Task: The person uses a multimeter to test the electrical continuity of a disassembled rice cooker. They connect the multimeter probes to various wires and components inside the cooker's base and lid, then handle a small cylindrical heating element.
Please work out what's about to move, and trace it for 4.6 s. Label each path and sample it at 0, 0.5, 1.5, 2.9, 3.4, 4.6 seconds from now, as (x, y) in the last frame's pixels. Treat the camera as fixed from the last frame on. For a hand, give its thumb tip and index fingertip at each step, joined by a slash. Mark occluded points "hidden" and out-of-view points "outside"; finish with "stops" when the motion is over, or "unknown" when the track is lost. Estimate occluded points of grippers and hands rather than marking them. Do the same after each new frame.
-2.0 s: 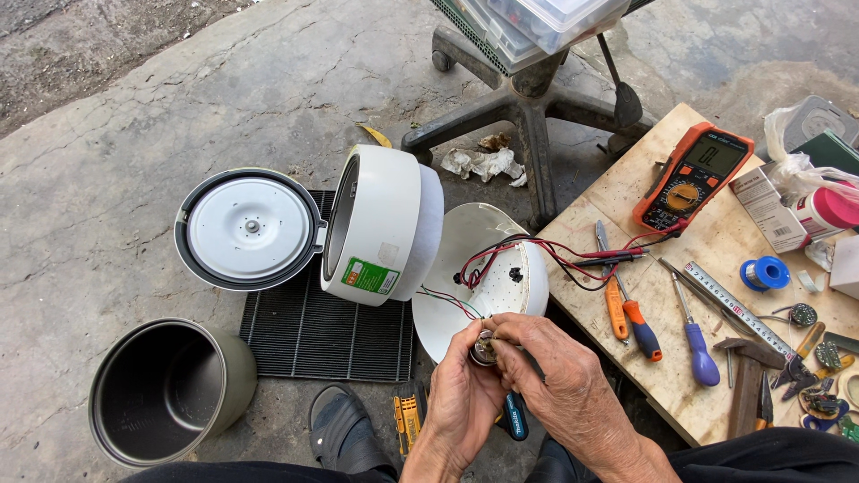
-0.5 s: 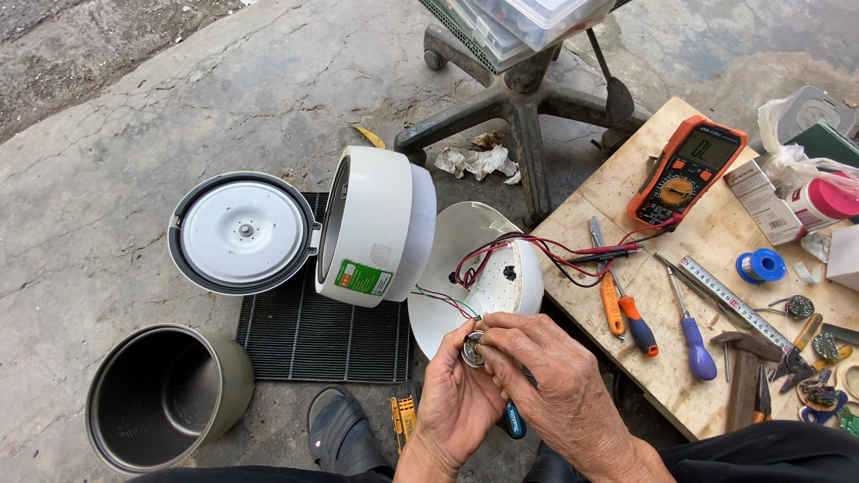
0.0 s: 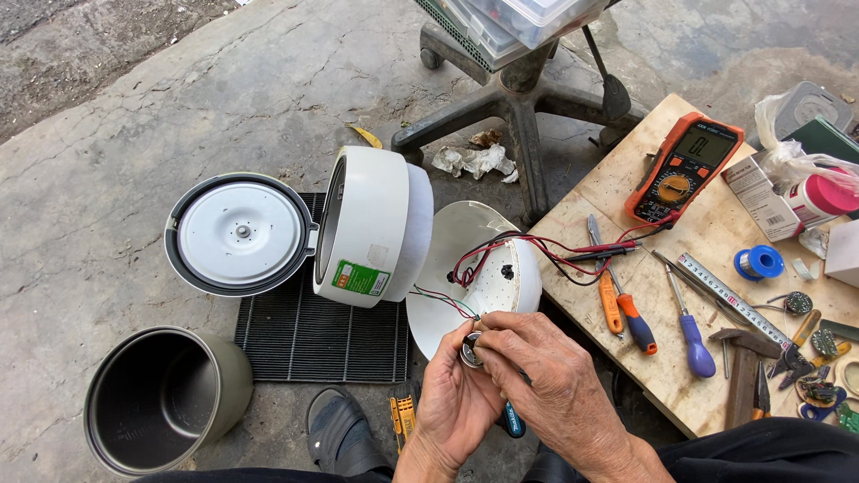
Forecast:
small cylindrical metal thermostat: (471, 350) (473, 345) (471, 344) (472, 343) (468, 341) (454, 313)
metal coil spring: hidden (476, 346) (474, 346) (476, 342) (480, 341) (589, 277)
left hand: (468, 329)/(481, 330) (466, 325)/(489, 334) (461, 325)/(479, 327) (463, 320)/(481, 320) (450, 315)/(495, 320) (431, 311)/(458, 308)
right hand: (484, 358)/(478, 347) (495, 354)/(479, 331) (490, 360)/(478, 328) (488, 349)/(480, 335) (474, 373)/(470, 314) (597, 294)/(588, 274)

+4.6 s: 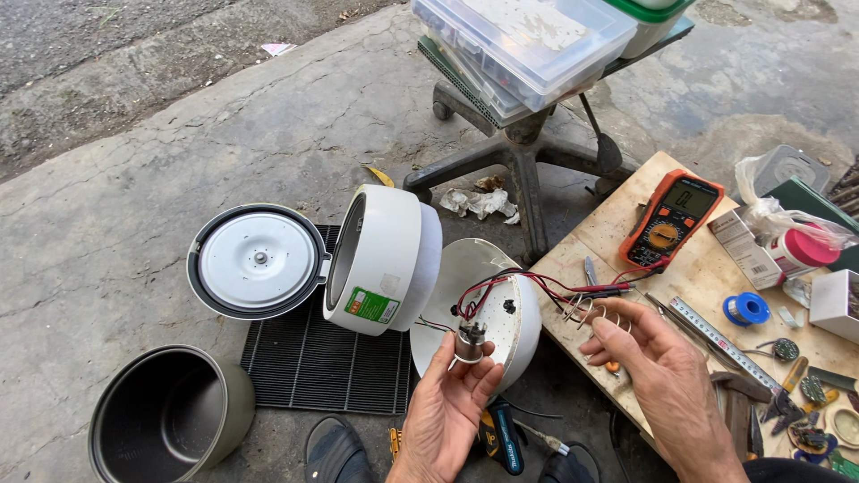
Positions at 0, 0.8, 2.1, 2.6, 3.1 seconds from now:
small cylindrical metal thermostat: (468, 345) (490, 350) (501, 349) (497, 347) (507, 349)
metal coil spring: (595, 315) (581, 337) hidden hidden (583, 333)
left hand: (447, 342)/(472, 341) (470, 350)/(486, 350) (481, 352)/(500, 348) (477, 348)/(503, 350) (491, 358)/(498, 341)
right hand: (602, 331)/(594, 313) (575, 348)/(590, 316) (596, 333)/(602, 321) (594, 336)/(610, 326) (580, 343)/(593, 323)

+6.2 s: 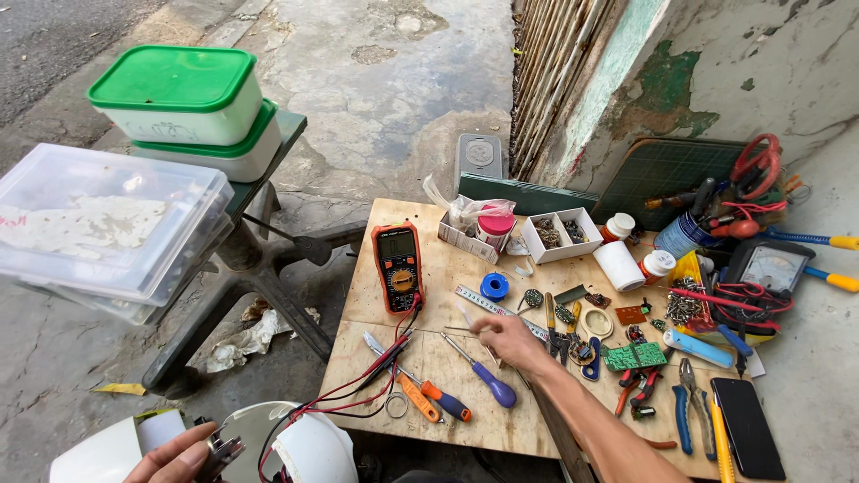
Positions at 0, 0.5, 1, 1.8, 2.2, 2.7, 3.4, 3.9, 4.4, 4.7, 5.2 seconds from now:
metal tweezers: (464, 331) (464, 331) (452, 364) (337, 391) outside outside outside outside outside outside outside
right hand: (483, 347)/(473, 342) (487, 391)/(472, 398) (478, 376)/(471, 381) (322, 407)/(323, 388) outside outside outside outside outside outside outside

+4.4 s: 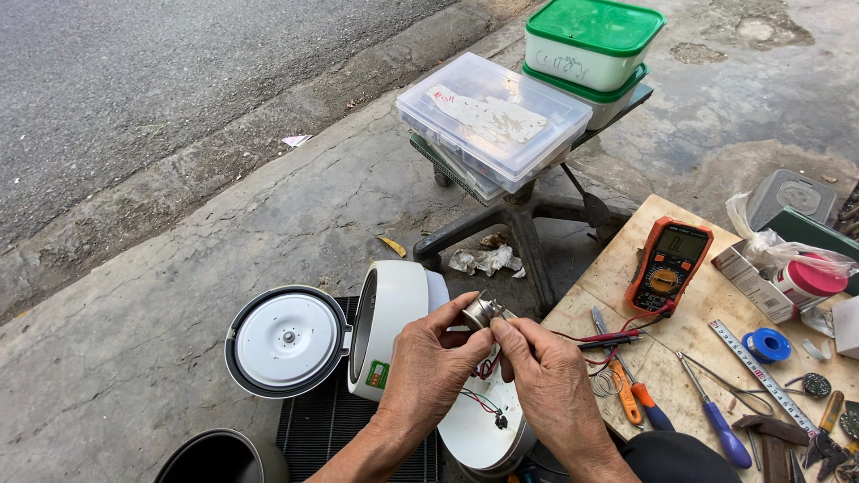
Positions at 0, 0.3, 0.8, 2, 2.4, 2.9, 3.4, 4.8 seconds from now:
small cylindrical metal thermostat: (481, 313) (480, 316) (483, 316) (483, 315) (494, 316) (500, 308) (490, 313) (489, 311)
metal tweezers: (497, 314) (493, 319) (496, 317) (499, 320) (539, 335) (544, 328) (531, 326) (532, 338)
left hand: (490, 339)/(489, 304) (486, 344)/(486, 303) (489, 345)/(486, 305) (488, 342)/(490, 299) (499, 341)/(501, 300) (474, 320)/(494, 310) (473, 319)/(483, 321) (467, 321)/(479, 316)
right hand: (497, 331)/(498, 366) (493, 338)/(496, 371) (497, 336)/(495, 366) (492, 335)/(504, 384) (497, 342)/(506, 311) (499, 338)/(511, 301) (489, 346)/(501, 305) (487, 342)/(500, 304)

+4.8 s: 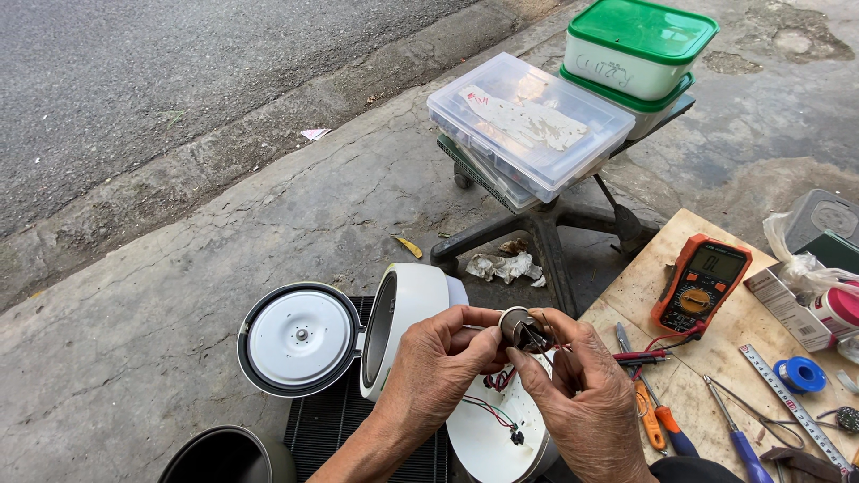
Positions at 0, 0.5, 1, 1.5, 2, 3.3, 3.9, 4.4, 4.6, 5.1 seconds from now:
small cylindrical metal thermostat: (522, 329) (523, 325) (522, 325) (529, 322) (518, 326) (505, 326) stops
metal tweezers: (566, 360) (566, 356) (566, 349) (565, 334) (556, 339) (553, 346) (560, 332) stops
left hand: (500, 339)/(511, 333) (504, 340)/(507, 339) (504, 341)/(512, 345) (508, 340)/(505, 332) (526, 358)/(517, 316) (504, 344)/(496, 323) (498, 340)/(501, 326) (495, 344)/(502, 318) (501, 352)/(502, 316) (501, 361)/(499, 324)
right hand: (518, 361)/(534, 322) (518, 362)/(540, 326) (520, 358)/(539, 315) (533, 351)/(533, 329) (550, 338)/(523, 335) (543, 332)/(511, 333) (537, 333)/(527, 325) (541, 329)/(525, 320) (541, 329)/(529, 323) (536, 334)/(532, 332)

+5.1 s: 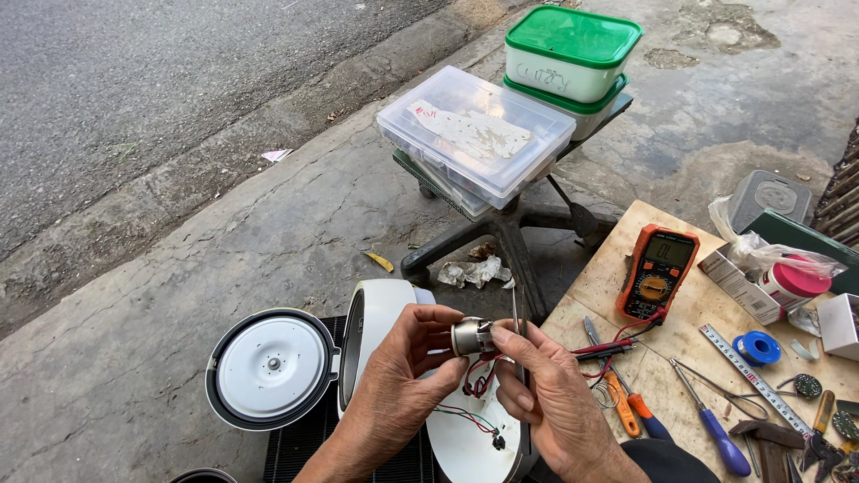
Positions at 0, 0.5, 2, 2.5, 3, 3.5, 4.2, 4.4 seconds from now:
small cylindrical metal thermostat: (471, 337) (481, 343) (534, 330) (577, 299) (536, 295) (528, 303) stops
metal coil spring: (600, 396) (600, 396) (606, 396) (624, 305) (583, 291) (566, 297) stops
metal tweezers: (518, 335) (524, 335) outside stops
left hand: (466, 369)/(461, 332) (466, 369)/(472, 342) (535, 335)/(530, 321) (574, 310)/(560, 295) (538, 307)/(527, 292) (525, 303)/(527, 293) (518, 310)/(523, 299) (519, 307)/(525, 299)
right hand: (500, 338)/(496, 336) (505, 334)/(499, 342) (598, 401)/(604, 377) (656, 305)/(642, 292) (615, 287)/(593, 278) (600, 287)/(576, 280) (582, 296)/(576, 280) (584, 294)/(574, 282)

